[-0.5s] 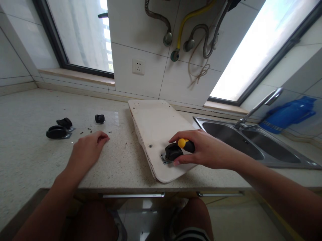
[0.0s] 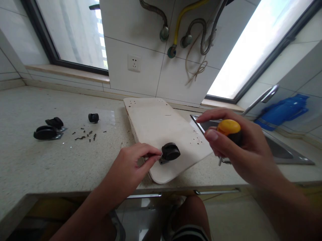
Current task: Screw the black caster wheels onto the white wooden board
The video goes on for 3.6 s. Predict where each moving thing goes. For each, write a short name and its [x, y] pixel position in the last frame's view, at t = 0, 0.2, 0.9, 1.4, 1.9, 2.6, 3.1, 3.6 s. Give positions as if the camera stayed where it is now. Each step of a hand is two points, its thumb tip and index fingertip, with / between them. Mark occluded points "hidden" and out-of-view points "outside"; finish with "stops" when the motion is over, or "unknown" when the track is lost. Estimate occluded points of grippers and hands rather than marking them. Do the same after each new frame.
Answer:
yellow and black screwdriver: [227, 135] [224, 150] [187, 152] [209, 145] [240, 145] [215, 136] [210, 133] [205, 133]
small dark screw: [161, 157] [162, 160] [163, 162] [163, 163] [162, 164] [160, 160] stops
left hand: [158, 156]/[162, 156] [158, 158]/[163, 161] [160, 163]/[166, 165] [157, 166]/[165, 168] [167, 148]/[179, 138] [174, 151]/[175, 150] stops
right hand: [201, 133]/[198, 123] [198, 148]/[199, 139] [174, 156]/[167, 143] [190, 143]/[189, 144] [256, 129]/[240, 130] [215, 136]/[217, 120] [214, 128]/[214, 117] [206, 128]/[209, 120]

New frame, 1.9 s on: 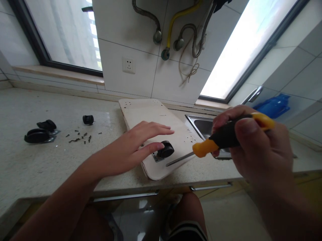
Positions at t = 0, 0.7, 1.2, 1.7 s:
yellow and black screwdriver: [221, 139] [201, 132] [197, 130] [193, 130]
left hand: [161, 146]/[172, 137] [168, 149]/[169, 148] stops
right hand: [233, 124]/[221, 126] [201, 132]/[203, 118] [201, 125]/[200, 115] [193, 125]/[196, 118]

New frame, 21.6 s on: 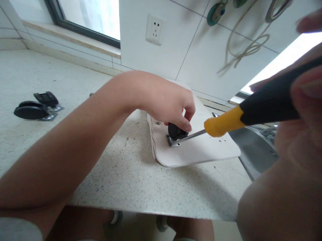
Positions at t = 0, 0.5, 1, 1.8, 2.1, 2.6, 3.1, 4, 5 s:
small dark screw: hidden hidden hidden hidden [90, 124] [144, 147] [179, 145] [169, 138] [171, 139]
left hand: [191, 126]/[184, 127] [191, 125]/[184, 127] [193, 122]/[192, 123] [95, 127]/[92, 127] [89, 126]/[88, 130] [145, 152]/[143, 144] [177, 146]/[182, 147] [167, 142]/[168, 140] [168, 139]/[169, 139]

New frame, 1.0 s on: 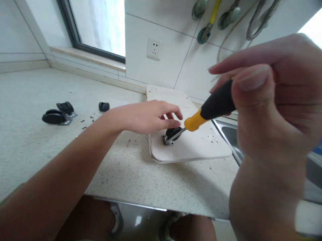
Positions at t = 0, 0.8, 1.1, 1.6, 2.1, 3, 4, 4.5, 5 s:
yellow and black screwdriver: [211, 108] [242, 107] [283, 105] [276, 100] [270, 103] hidden hidden hidden hidden
small dark screw: hidden hidden [98, 128] [142, 145] [172, 144] [164, 139] [166, 140] stops
left hand: [181, 124]/[182, 125] [103, 129]/[100, 131] [98, 129]/[96, 133] [143, 149]/[142, 143] [170, 145]/[174, 146] [162, 142]/[164, 141] [164, 139]/[165, 140] [163, 140]/[164, 139] [163, 142]/[165, 141]
right hand: [254, 73]/[217, 69] [233, 79]/[234, 77] unknown

